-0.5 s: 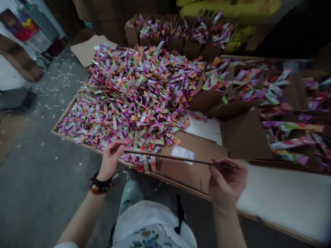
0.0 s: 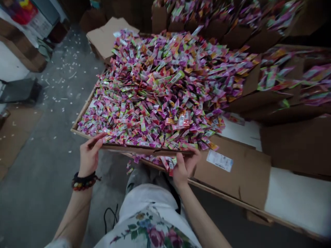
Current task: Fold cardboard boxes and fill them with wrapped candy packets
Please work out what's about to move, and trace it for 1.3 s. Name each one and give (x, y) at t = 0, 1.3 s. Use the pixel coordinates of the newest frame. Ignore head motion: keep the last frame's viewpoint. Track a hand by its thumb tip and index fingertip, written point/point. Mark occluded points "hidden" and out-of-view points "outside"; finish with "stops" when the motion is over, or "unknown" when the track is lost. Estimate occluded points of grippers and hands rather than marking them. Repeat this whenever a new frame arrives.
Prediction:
left hand: (102, 140)/(102, 134) (137, 167)/(151, 143)
right hand: (178, 155)/(188, 147) (150, 173)/(145, 149)

